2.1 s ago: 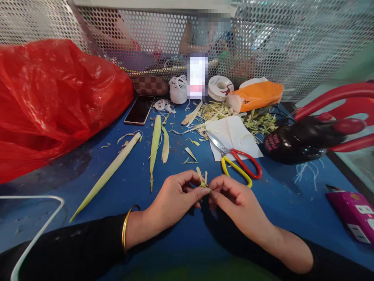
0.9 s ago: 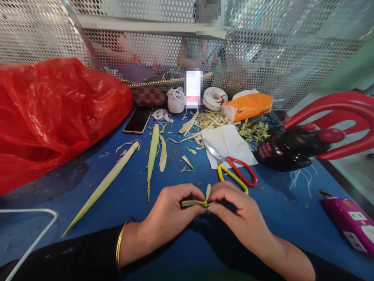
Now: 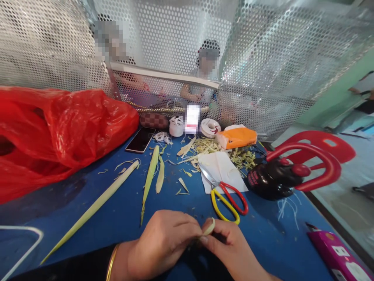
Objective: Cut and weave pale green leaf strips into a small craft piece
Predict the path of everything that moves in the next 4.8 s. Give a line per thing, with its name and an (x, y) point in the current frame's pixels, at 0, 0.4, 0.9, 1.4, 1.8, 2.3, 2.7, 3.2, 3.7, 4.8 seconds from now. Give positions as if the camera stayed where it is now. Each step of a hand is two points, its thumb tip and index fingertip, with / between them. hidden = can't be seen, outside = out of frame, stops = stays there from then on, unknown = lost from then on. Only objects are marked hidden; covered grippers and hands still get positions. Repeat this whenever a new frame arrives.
small knotted green leaf piece: (208, 229) (191, 221) (177, 224) stops
pale cream husk strip: (186, 148) (186, 148) (186, 148) (182, 142) (214, 149) (205, 159) (203, 167) (211, 163) (228, 153) (199, 163)
left hand: (196, 235)/(206, 243) (183, 216)/(198, 214) (200, 255)/(207, 219) (194, 233)/(202, 216) (183, 178)/(184, 164) (218, 160)/(205, 161) (213, 158)/(202, 165) (222, 171)/(213, 174) (223, 180)/(212, 181) (214, 164)/(206, 169)
right hand: (198, 237)/(204, 247) (202, 226)/(204, 234) (201, 163)/(199, 163) (179, 143)/(179, 136) (212, 155)/(206, 158) (213, 158)/(209, 160) (220, 152)/(215, 161) (225, 152)/(220, 154) (250, 139)/(247, 140) (214, 154)/(216, 163)

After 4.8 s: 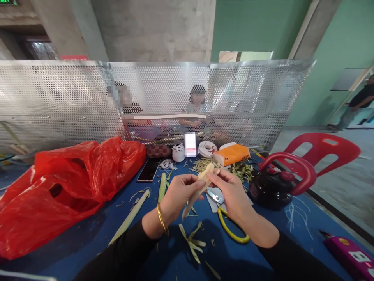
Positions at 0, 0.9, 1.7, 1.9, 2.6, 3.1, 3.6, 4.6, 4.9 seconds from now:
pale cream husk strip: (200, 183) (193, 176) (186, 170) (183, 169) (188, 169) (187, 166) (189, 165) (194, 169) (195, 169)
scissors with red and yellow handles: (223, 210) (223, 210) (223, 210) (223, 208) (225, 210) (232, 200) (229, 209) (233, 215) (232, 214)
left hand: (210, 182)/(205, 187) (203, 175)/(203, 179) (186, 164)/(188, 168) (183, 163)/(185, 166) (194, 169)/(191, 167) (192, 169)/(190, 161) (191, 165)/(189, 158) (198, 172)/(194, 164) (201, 174)/(198, 167)
right hand: (208, 174)/(211, 181) (205, 177)/(208, 179) (213, 198)/(214, 200) (236, 224)/(224, 209) (246, 225)/(227, 201) (228, 211)/(221, 197) (244, 230)/(221, 205) (228, 223)/(220, 207) (226, 226)/(220, 207)

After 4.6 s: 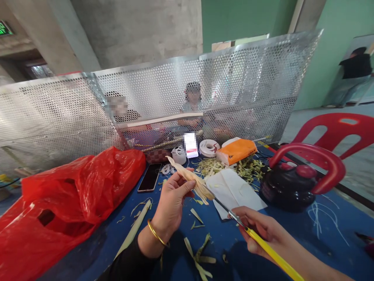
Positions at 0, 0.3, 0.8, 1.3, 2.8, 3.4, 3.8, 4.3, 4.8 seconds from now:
pale cream husk strip: (192, 178) (193, 178) (192, 178) (194, 180) (196, 182) (197, 186) (203, 190) stops
scissors with red and yellow handles: (244, 227) (243, 225) (241, 223) (243, 224) (242, 224) (241, 223) (243, 224) (243, 223) (244, 203)
left hand: (197, 180)/(193, 170) (200, 182)/(197, 173) (202, 185)/(196, 174) (202, 184)/(196, 177) (210, 192)/(204, 180) (207, 186)/(210, 185) (214, 192)/(215, 188) (213, 193)/(214, 188) (213, 194)/(212, 193)
right hand: (239, 240)/(228, 217) (237, 242)/(229, 217) (239, 246)/(228, 212) (237, 243)/(228, 212) (238, 247)/(230, 218) (237, 238)/(229, 215) (237, 238)/(228, 209) (236, 232)/(232, 214) (235, 214)/(235, 199)

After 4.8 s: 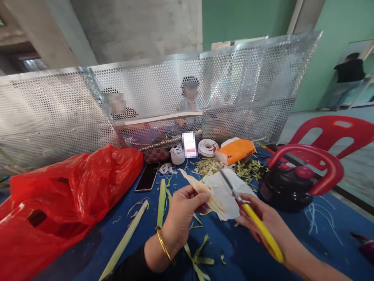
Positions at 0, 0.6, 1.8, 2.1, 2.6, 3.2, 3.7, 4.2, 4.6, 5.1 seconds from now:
pale cream husk strip: (202, 190) (212, 205) (224, 205) (200, 179) (197, 178) (210, 191) (204, 192) (216, 214) (212, 202) (232, 224)
scissors with red and yellow handles: (243, 204) (249, 209) (249, 206) (240, 211) (241, 214) (244, 222) (242, 210) (242, 221) (252, 214) (246, 221)
left hand: (212, 195)/(211, 193) (225, 211)/(224, 210) (222, 209)/(218, 214) (203, 185)/(201, 188) (200, 183)/(200, 188) (211, 192)/(212, 200) (209, 191)/(208, 197) (219, 202)/(215, 206) (209, 192)/(204, 197) (229, 220)/(233, 217)
right hand: (234, 215)/(234, 199) (232, 213)/(233, 199) (240, 211)/(236, 192) (240, 232)/(231, 199) (239, 237)/(230, 207) (238, 237)/(231, 215) (240, 224)/(235, 207) (239, 257)/(228, 207) (231, 219)/(234, 202) (230, 229)/(230, 211)

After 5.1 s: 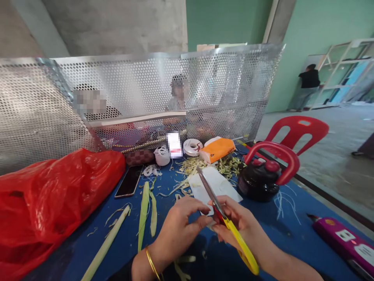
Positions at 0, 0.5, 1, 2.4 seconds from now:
pale cream husk strip: (212, 222) (202, 203) (182, 183) (152, 182)
scissors with red and yellow handles: (224, 218) (232, 203) (219, 211) (194, 214)
left hand: (209, 218)/(212, 215) (200, 201)/(195, 210) (181, 183)/(178, 192) (155, 167)/(160, 169)
right hand: (208, 228)/(210, 210) (218, 207)/(219, 195) (216, 228)/(211, 204) (183, 191)/(180, 188)

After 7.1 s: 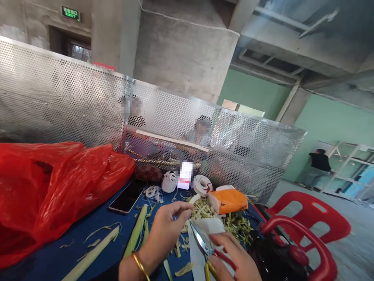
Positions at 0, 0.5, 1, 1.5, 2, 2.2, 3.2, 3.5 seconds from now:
pale cream husk strip: (194, 201) (210, 204) (210, 208) (207, 212) (203, 214) (198, 212) (198, 207) (201, 206)
left hand: (191, 210)/(195, 211) (205, 215)/(203, 225) (211, 226)/(199, 222) (205, 223)/(200, 235) (202, 222)/(200, 229) (201, 220)/(198, 227) (202, 213)/(200, 217) (209, 228)/(204, 218)
right hand: (212, 252)/(209, 239) (207, 208)/(202, 218) (208, 211)/(209, 223) (202, 213)/(201, 220) (202, 211)/(204, 220) (208, 210)/(207, 209) (204, 218)/(204, 223) (206, 218)/(208, 218)

